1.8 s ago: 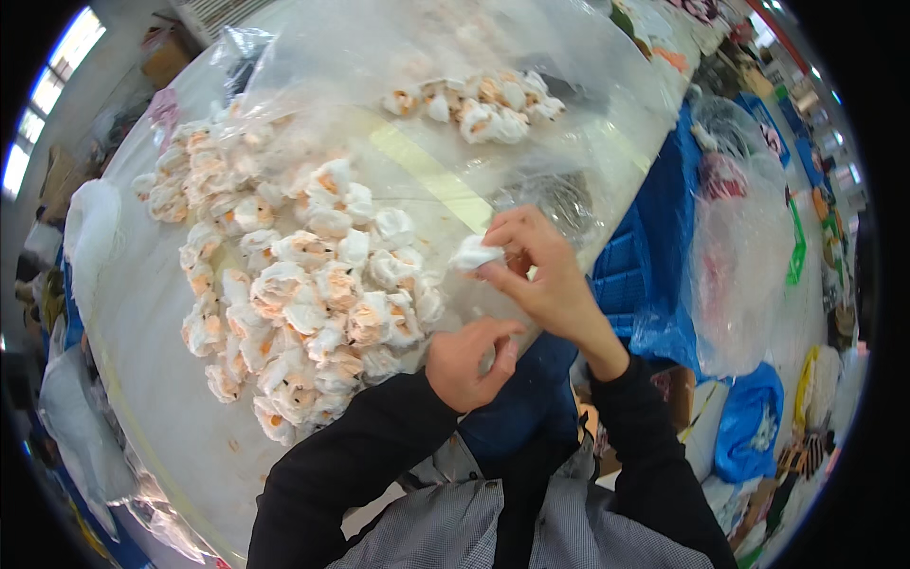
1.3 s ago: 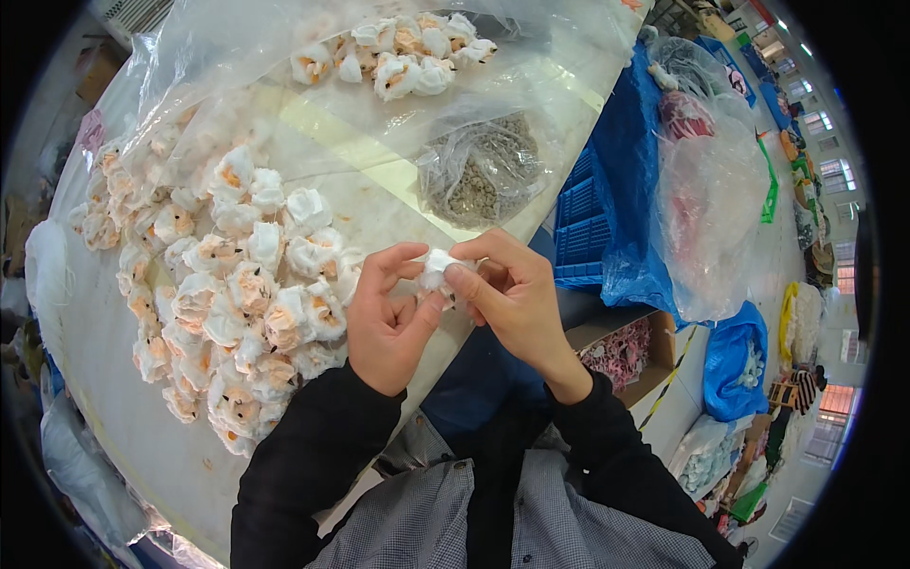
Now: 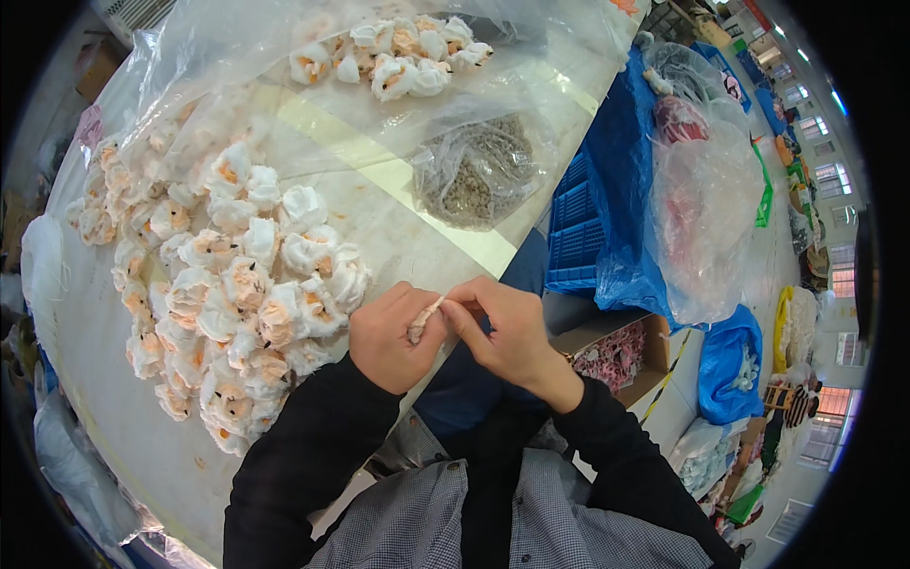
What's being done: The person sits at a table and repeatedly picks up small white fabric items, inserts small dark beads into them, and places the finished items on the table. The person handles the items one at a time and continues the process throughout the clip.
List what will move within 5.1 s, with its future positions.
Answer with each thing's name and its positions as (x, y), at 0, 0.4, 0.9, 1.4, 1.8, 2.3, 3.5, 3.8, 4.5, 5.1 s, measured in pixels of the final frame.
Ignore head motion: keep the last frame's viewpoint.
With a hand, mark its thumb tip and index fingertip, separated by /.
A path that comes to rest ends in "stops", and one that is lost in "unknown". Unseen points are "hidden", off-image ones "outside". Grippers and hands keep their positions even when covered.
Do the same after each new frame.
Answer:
small white and peach fabric piece: (424, 319) (416, 310) (415, 309) (415, 308) (417, 307) (417, 306) (429, 278) (428, 283) (428, 282) (421, 313)
left hand: (436, 310)/(439, 298) (428, 302)/(429, 295) (430, 303)/(431, 295) (429, 299)/(430, 294) (433, 300)/(433, 292) (430, 302)/(431, 294) (429, 297)/(417, 257) (427, 292)/(428, 263) (430, 300)/(433, 267) (437, 308)/(435, 294)
right hand: (447, 308)/(455, 301) (470, 199)/(477, 191) (486, 185)/(490, 181) (481, 199)/(479, 194) (444, 288)/(440, 283) (447, 300)/(450, 291) (459, 275)/(464, 274) (454, 274)/(460, 273) (441, 297)/(450, 283) (445, 298)/(449, 295)

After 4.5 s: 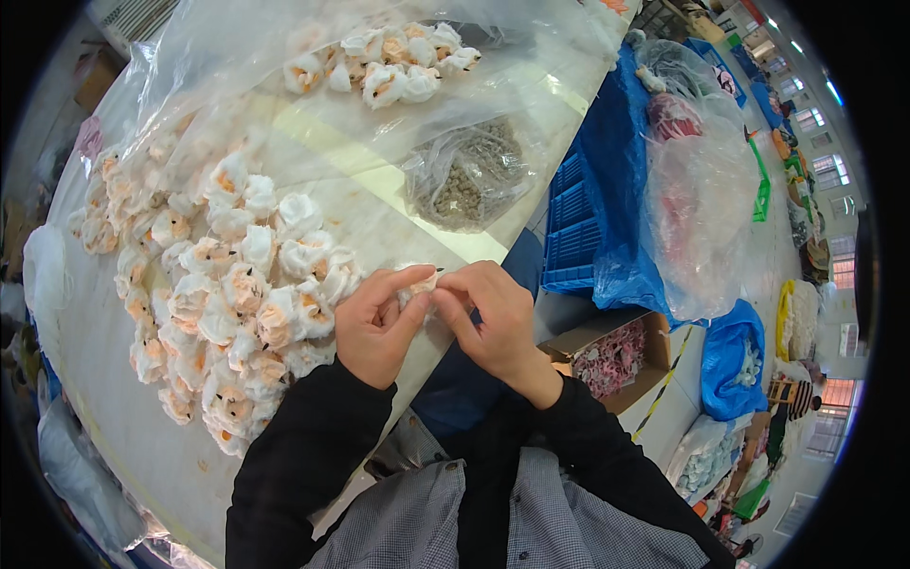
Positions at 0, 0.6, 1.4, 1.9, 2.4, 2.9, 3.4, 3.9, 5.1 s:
small white and peach fabric piece: (419, 284) (413, 315) (406, 316) (404, 312) stops
left hand: (424, 302)/(425, 270) (430, 309)/(429, 296) (421, 308)/(418, 302) (419, 306)/(416, 303) (419, 303)/(415, 302) (421, 302)/(416, 300) (421, 299)/(417, 299) stops
right hand: (434, 298)/(443, 285) (438, 300)/(442, 297) (487, 202)/(495, 200) (491, 159)/(492, 156) (454, 201)/(455, 186) (446, 196)/(446, 184) (461, 190)/(459, 184) (449, 203)/(453, 195) (442, 279)/(434, 277)

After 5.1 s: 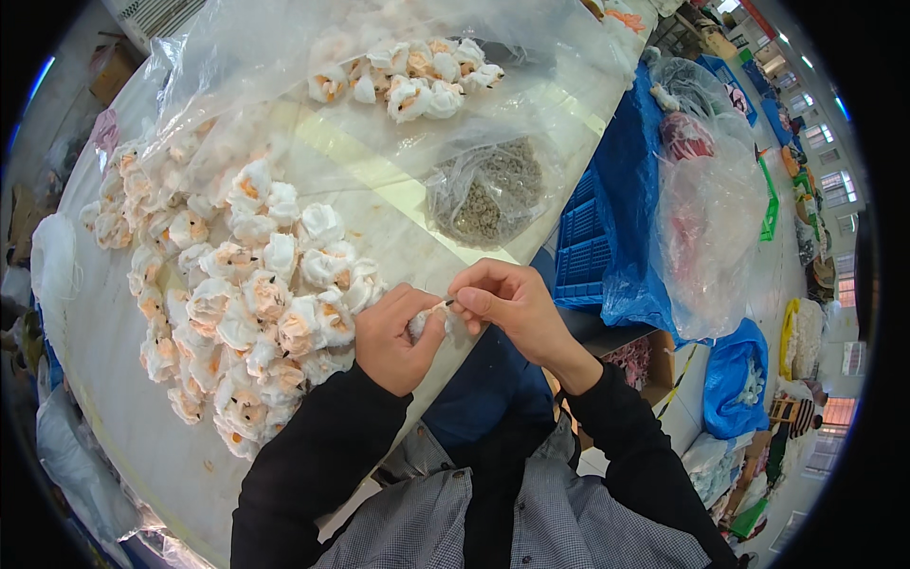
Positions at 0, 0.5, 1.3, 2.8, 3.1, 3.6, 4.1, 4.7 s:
small white and peach fabric piece: (428, 320) (424, 319) (430, 322) (397, 172) (364, 150) (313, 120) stops
small white and peach fabric piece: (320, 223) (320, 223) (320, 223) (320, 223) (320, 223) (414, 246) (458, 306) (459, 319)
small white fabric piece with orange patch: (328, 265) (328, 265) (328, 265) (328, 265) (344, 258) (372, 248) stops
left hand: (437, 314)/(438, 307) (436, 312)/(437, 305) (437, 316)/(440, 305) (415, 332)/(389, 283) (434, 338)/(434, 317) (428, 350)/(423, 318) (441, 315)/(441, 286) (451, 319)/(460, 296)
right hand: (460, 295)/(453, 292) (454, 303)/(452, 293) (455, 313)/(462, 308) (422, 173)/(432, 159) (329, 205)/(332, 179) (430, 235)/(438, 244) (472, 322)/(481, 311) (471, 340)/(474, 335)

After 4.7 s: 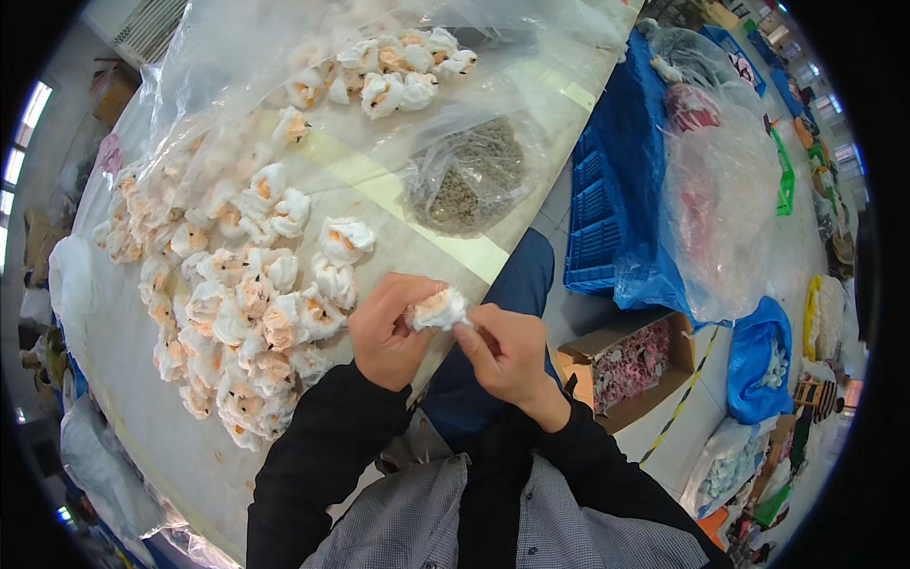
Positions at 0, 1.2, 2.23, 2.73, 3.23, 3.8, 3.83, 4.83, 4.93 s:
small white and peach fabric piece: (438, 309) (452, 338) (430, 323) (419, 307) (420, 305) (417, 303) (417, 303) (424, 308) (424, 308)
left hand: (434, 309)/(439, 286) (438, 333)/(442, 320) (445, 315)/(445, 309) (429, 298)/(424, 302) (428, 297)/(427, 303) (430, 299)/(426, 298) (430, 299)/(427, 298) stops
right hand: (453, 330)/(457, 325) (463, 309)/(462, 307) (449, 301)/(456, 300) (459, 203)/(465, 195) (459, 194)/(457, 188) (446, 288)/(435, 275) (446, 290)/(435, 276) (447, 294)/(452, 289) (447, 297)/(453, 290)

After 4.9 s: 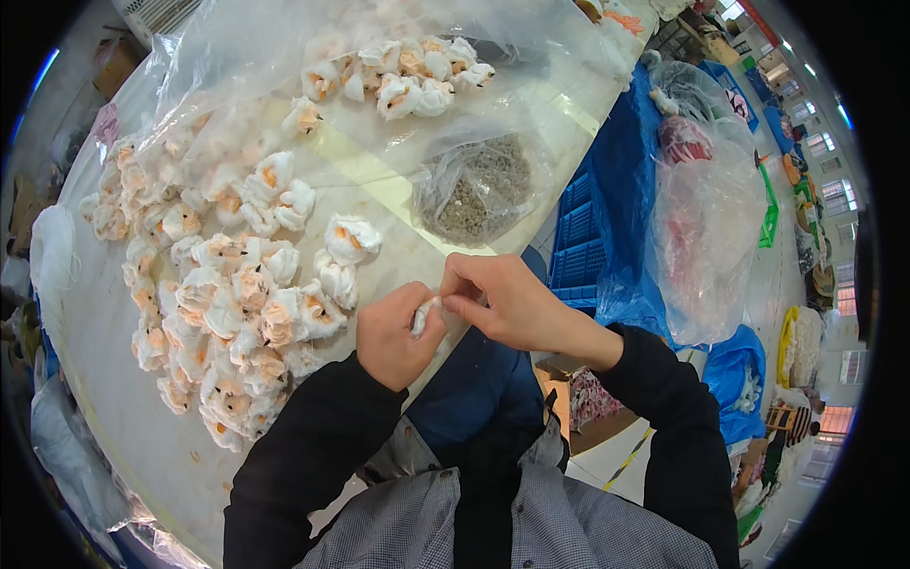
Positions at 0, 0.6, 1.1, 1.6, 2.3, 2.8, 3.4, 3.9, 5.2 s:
small white and peach fabric piece: (425, 314) (441, 276) (426, 286) (437, 318) (436, 329) (423, 327) (436, 326) (429, 319) (420, 303)
left hand: (436, 309)/(433, 306) (428, 300)/(425, 276) (426, 303)/(413, 275) (444, 310)/(445, 286) (453, 323)/(443, 317) (441, 319)/(435, 312) (448, 323)/(449, 310) (437, 313)/(433, 307) (423, 296)/(422, 291)
right hand: (449, 305)/(455, 298) (466, 287)/(463, 277) (441, 304)/(452, 293) (454, 299)/(462, 298) (451, 307)/(459, 303) (449, 318)/(453, 308) (455, 311)/(458, 304) (444, 303)/(448, 296) (459, 216)/(463, 207)

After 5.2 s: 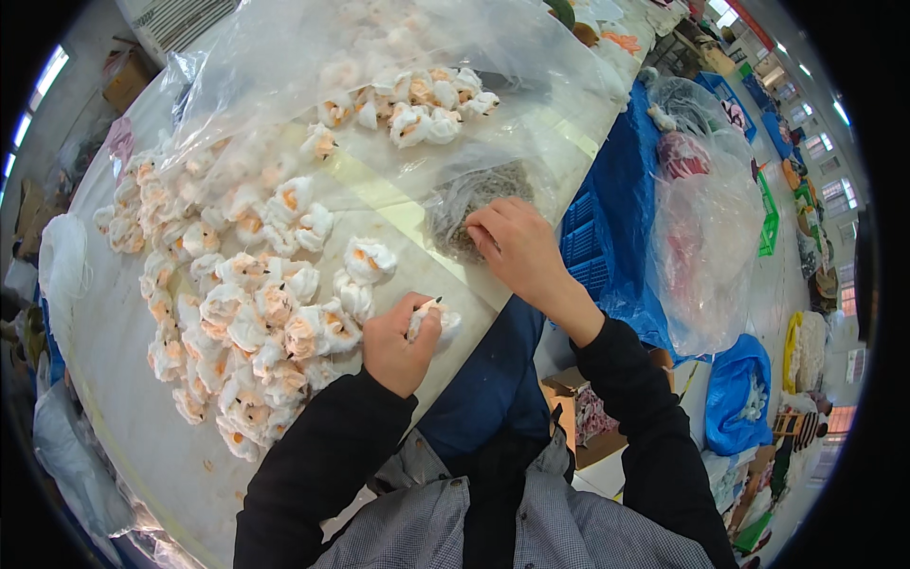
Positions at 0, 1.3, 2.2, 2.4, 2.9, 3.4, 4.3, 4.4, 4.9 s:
small white and peach fabric piece: (432, 320) (435, 327) (432, 332) (434, 333) (435, 336) (436, 338) (443, 340) stops
left hand: (435, 314)/(434, 309) (440, 321)/(440, 317) (442, 327)/(438, 320) (441, 330)/(437, 322) (442, 328)/(435, 323) (443, 335)/(438, 326) (446, 338)/(450, 325) (446, 340)/(450, 326) (447, 346)/(451, 330)
right hand: (468, 239)/(472, 230) (452, 313)/(452, 303) (448, 325)/(454, 317) (449, 329)/(455, 320) (452, 323)/(455, 318) (450, 331)/(453, 322) (460, 330)/(461, 321) (460, 332)/(462, 323) (461, 336)/(463, 329)

